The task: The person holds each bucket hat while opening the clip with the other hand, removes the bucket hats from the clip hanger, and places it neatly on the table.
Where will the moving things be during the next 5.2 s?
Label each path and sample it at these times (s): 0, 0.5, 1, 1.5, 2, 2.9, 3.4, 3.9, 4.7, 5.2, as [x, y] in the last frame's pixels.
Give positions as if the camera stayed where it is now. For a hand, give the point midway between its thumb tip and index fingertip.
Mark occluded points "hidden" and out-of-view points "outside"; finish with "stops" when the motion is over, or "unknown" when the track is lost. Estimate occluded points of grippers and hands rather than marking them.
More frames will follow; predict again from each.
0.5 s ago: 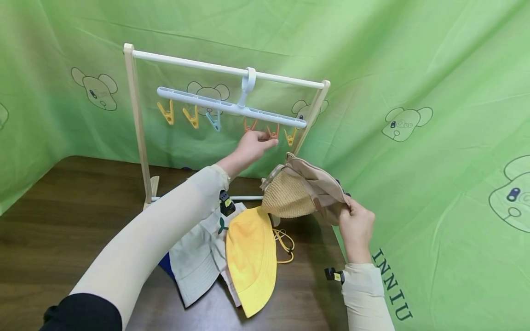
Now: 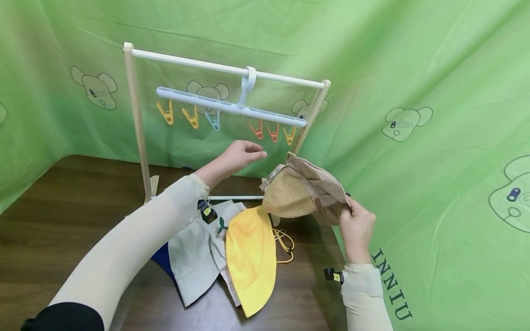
beige woven bucket hat: [303, 190] [302, 188] [301, 190] [300, 191] [295, 192] [287, 205] [285, 212] [284, 217] [286, 224] [288, 237]
left hand: [279, 151] [261, 153] [242, 168] [221, 179] [204, 184] [188, 186] [186, 188] [186, 191] stops
right hand: [359, 199] [358, 199] [356, 199] [354, 201] [347, 205] [340, 222] [334, 228] [331, 236] [327, 247] [329, 247]

